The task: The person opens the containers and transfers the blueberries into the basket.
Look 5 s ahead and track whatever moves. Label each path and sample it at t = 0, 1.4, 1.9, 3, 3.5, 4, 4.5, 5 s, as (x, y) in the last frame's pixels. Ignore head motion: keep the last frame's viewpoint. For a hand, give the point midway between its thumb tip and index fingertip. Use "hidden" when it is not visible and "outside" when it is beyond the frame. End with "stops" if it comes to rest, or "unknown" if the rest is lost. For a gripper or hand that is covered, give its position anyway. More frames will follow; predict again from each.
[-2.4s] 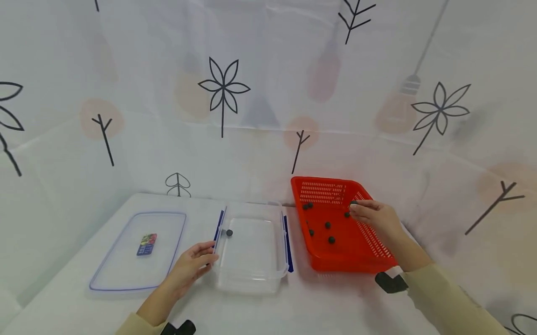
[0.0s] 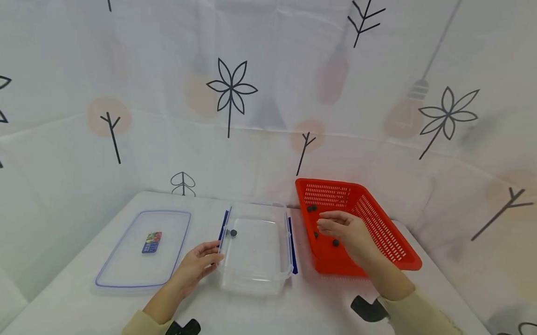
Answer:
dark blueberry: (233, 233) (233, 233) (233, 233) (230, 236) (232, 220) (247, 216) (305, 218) (350, 214)
right hand: (327, 219) (262, 201) (246, 221) (238, 236) (240, 220) (256, 216) (313, 219) (360, 213)

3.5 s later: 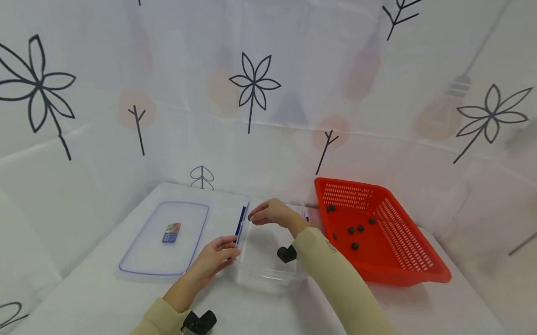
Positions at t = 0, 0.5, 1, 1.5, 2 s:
dark blueberry: (250, 218) (267, 216) (327, 222) (375, 219) hidden
right hand: (258, 218) (275, 216) (334, 222) (384, 219) (399, 218)

